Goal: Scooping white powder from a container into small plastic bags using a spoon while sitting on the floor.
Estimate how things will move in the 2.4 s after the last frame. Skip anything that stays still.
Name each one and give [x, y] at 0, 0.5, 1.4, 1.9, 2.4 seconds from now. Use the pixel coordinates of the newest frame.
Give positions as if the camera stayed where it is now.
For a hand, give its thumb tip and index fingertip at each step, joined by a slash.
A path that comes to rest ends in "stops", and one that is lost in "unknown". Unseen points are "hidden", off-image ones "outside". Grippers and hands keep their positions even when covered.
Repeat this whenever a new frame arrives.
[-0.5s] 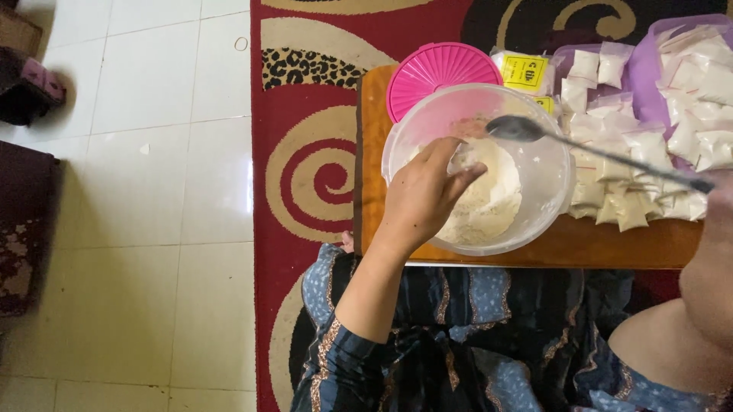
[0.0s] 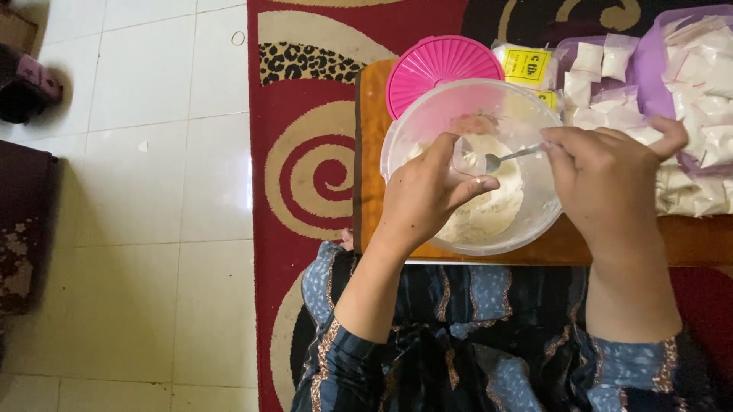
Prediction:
long metal spoon: [525, 152] [515, 159] [585, 145] [531, 185] [596, 145]
left hand: [495, 189]/[461, 146] [496, 191]/[460, 157] [495, 196]/[456, 173] [497, 191]/[460, 166] [490, 180]/[451, 165]
right hand: [554, 138]/[547, 140] [547, 139]/[538, 142] [695, 122]/[696, 114] [584, 194]/[595, 195] [688, 151]/[698, 145]

